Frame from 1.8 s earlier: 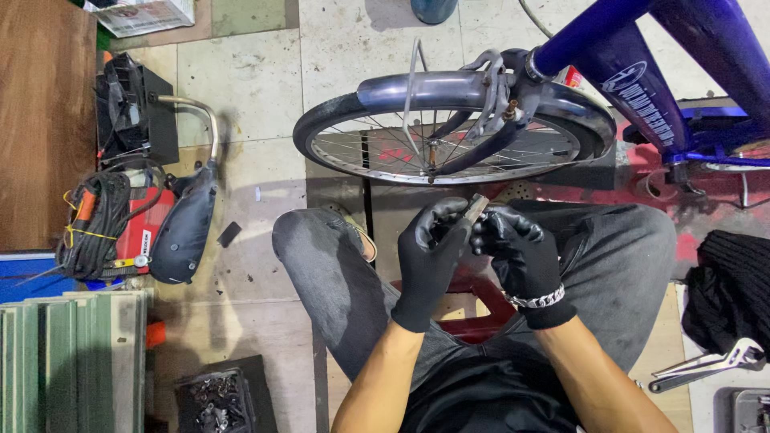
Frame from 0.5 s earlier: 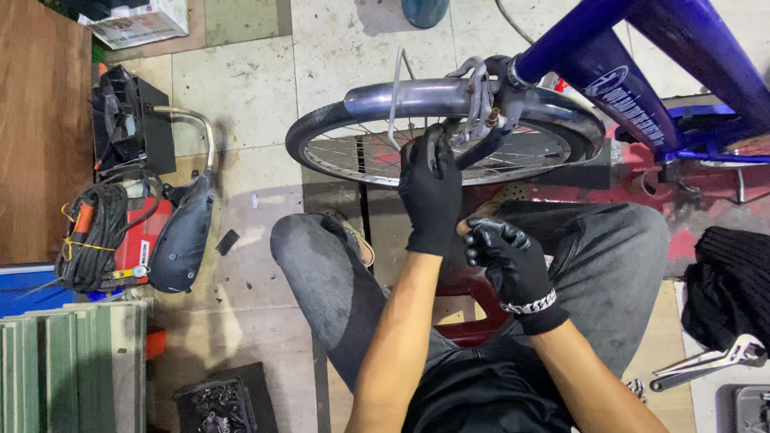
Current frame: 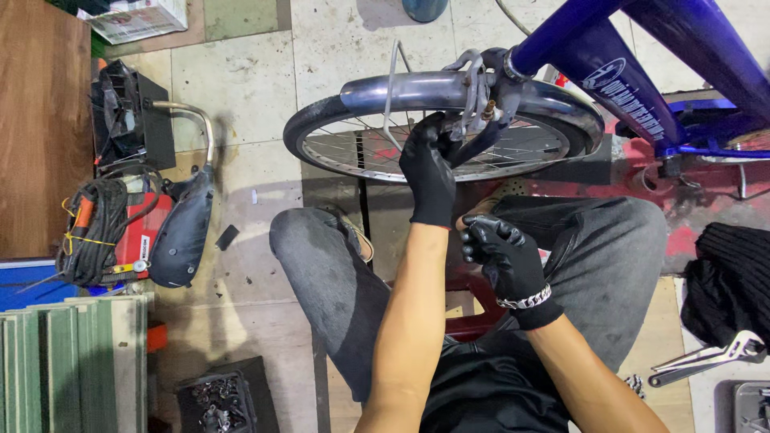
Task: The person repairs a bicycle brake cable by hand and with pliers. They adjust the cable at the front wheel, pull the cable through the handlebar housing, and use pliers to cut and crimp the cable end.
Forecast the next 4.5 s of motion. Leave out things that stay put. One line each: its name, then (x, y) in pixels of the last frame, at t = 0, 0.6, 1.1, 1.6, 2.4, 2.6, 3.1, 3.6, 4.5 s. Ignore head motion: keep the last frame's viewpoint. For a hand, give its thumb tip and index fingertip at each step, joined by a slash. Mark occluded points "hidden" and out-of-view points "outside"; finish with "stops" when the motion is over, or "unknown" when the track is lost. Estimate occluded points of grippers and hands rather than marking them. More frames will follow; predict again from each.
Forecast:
small brake pad: (450, 124) (458, 130) (465, 135) (464, 134) (460, 136) (460, 137) (458, 134) stops
right hand: (483, 229)/(470, 221) (475, 152)/(473, 142) (464, 151)/(463, 146) (461, 153)/(463, 151) (448, 153)/(455, 149) (450, 156)/(456, 152) (446, 153)/(455, 147) (457, 149)/(447, 161) (452, 154)/(456, 154)

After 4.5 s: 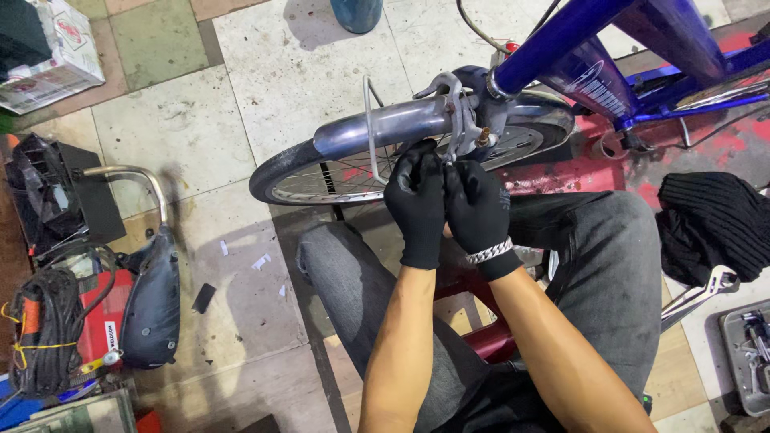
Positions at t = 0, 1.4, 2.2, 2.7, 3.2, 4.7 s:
small brake pad: (442, 149) (444, 148) (442, 147) (443, 149) (480, 135) (480, 135)
left hand: (431, 160)/(429, 144) (431, 159)/(427, 147) (429, 160)/(426, 145) (429, 160)/(427, 145) (415, 210)/(419, 185) (447, 225)/(450, 226)
right hand: (449, 174)/(453, 172) (455, 166)/(442, 177) (454, 168)/(441, 172) (452, 177)/(441, 167) (462, 198)/(449, 184) (469, 242)/(472, 211)

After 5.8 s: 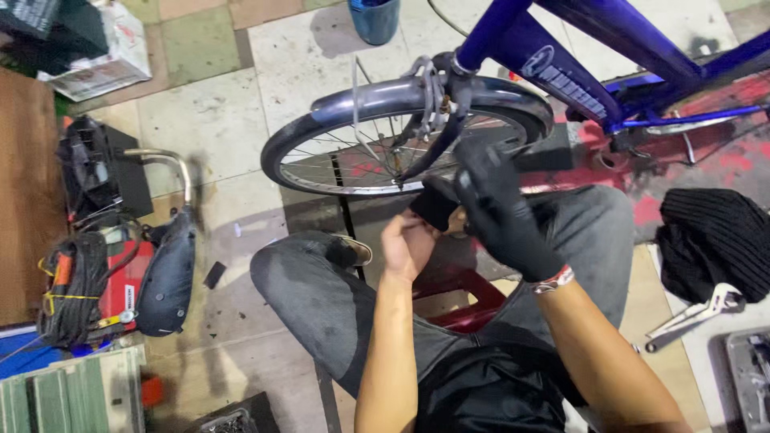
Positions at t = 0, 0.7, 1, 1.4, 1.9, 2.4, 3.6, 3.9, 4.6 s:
brake cable with gray housing: (443, 17) (443, 17) (443, 17) (443, 17) (443, 17) (458, 58) (497, 32) (502, 35) (547, 17)
black work glove: (496, 202) (402, 235) (407, 220) (418, 225) (425, 234) (429, 255) stops
left hand: (418, 211)/(431, 204) (383, 207)/(391, 219) (367, 205)/(372, 216) (411, 211)/(417, 216) (378, 120)/(380, 120) (462, 105)/(472, 101) (458, 46)/(446, 54) (456, 44)/(444, 65) (486, 57)/(486, 38)
right hand: (464, 193)/(459, 161) (447, 313)/(416, 286) (435, 274)/(437, 232) (442, 237)/(446, 218) (461, 258)/(464, 245) (483, 258)/(483, 253) (557, 19)/outside (573, 17)/(577, 6) (590, 34)/(608, 34)

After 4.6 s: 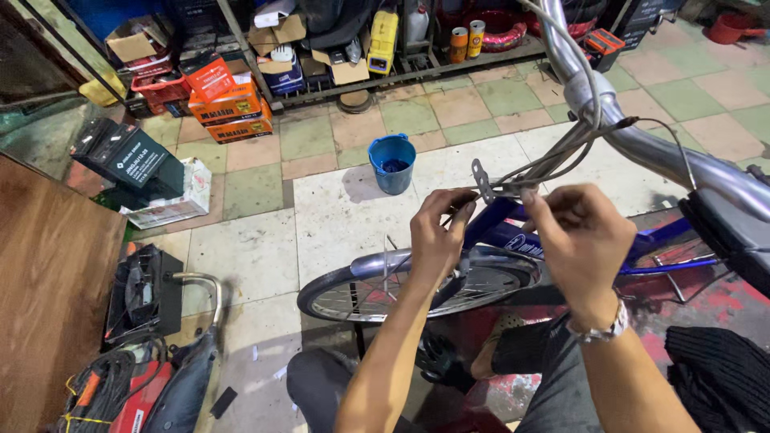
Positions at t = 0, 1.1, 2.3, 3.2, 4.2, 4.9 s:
brake cable with gray housing: (511, 184) (573, 151) (577, 169) (582, 188) (644, 119) (509, 170)
left hand: (473, 206)/(472, 195) (521, 176)/(533, 154) (533, 176)/(541, 153) (538, 201)/(524, 157) (637, 207)/(658, 193) (407, 265)/(398, 251)
right hand: (534, 198)/(545, 198) (619, 126)/(595, 107) (566, 183)/(547, 157) (596, 194)/(564, 188) outside/(725, 258) (548, 297)/(537, 288)

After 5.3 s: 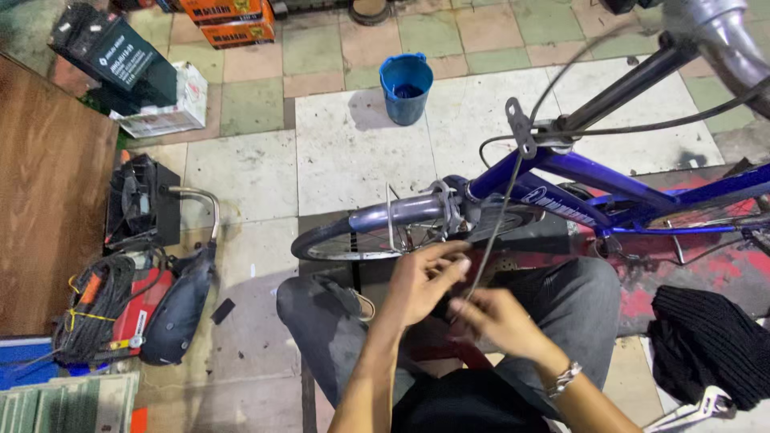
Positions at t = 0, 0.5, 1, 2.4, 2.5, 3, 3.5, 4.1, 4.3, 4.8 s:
brake cable with gray housing: (511, 186) (524, 161) (538, 117) (538, 117) (538, 118) (528, 118) (508, 154) (508, 154) (504, 162) (507, 152)
left hand: (470, 272)/(468, 250) (472, 268)/(467, 250) (443, 177)/(443, 173) (453, 178)/(454, 174) (464, 188)/(463, 183) (458, 235)/(456, 227) (442, 262)/(439, 256) (446, 261)/(441, 248) (466, 232)/(458, 213) (482, 214)/(460, 216)
right hand: (455, 307)/(458, 320) (499, 196)/(492, 206) (512, 155)/(503, 157) (511, 154)/(501, 156) (511, 154)/(502, 156) (492, 175)/(488, 179) (464, 211)/(467, 206) (482, 223)/(478, 204) (482, 239)/(480, 212) (467, 256)/(471, 224)

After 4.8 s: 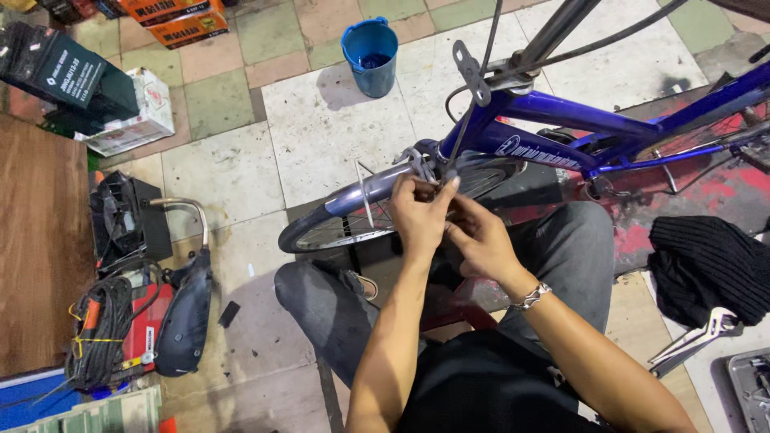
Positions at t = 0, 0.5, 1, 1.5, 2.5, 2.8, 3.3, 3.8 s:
brake cable with gray housing: (469, 114) (466, 112) (460, 108) (460, 112) (462, 123) (467, 125) (471, 130) (473, 129)
left hand: (453, 181)/(432, 187) (448, 182)/(439, 173) (445, 183)/(440, 173) (447, 186)/(439, 177) (437, 195)/(426, 183) (441, 200)/(434, 187) (446, 197)/(433, 193) (459, 193)/(437, 192)
right hand: (446, 226)/(446, 194) (453, 202)/(445, 188) (458, 199)/(447, 180) (459, 201)/(449, 183) (453, 200)/(446, 182) (447, 191)/(445, 182) (449, 190)/(446, 173) (458, 181)/(449, 168)

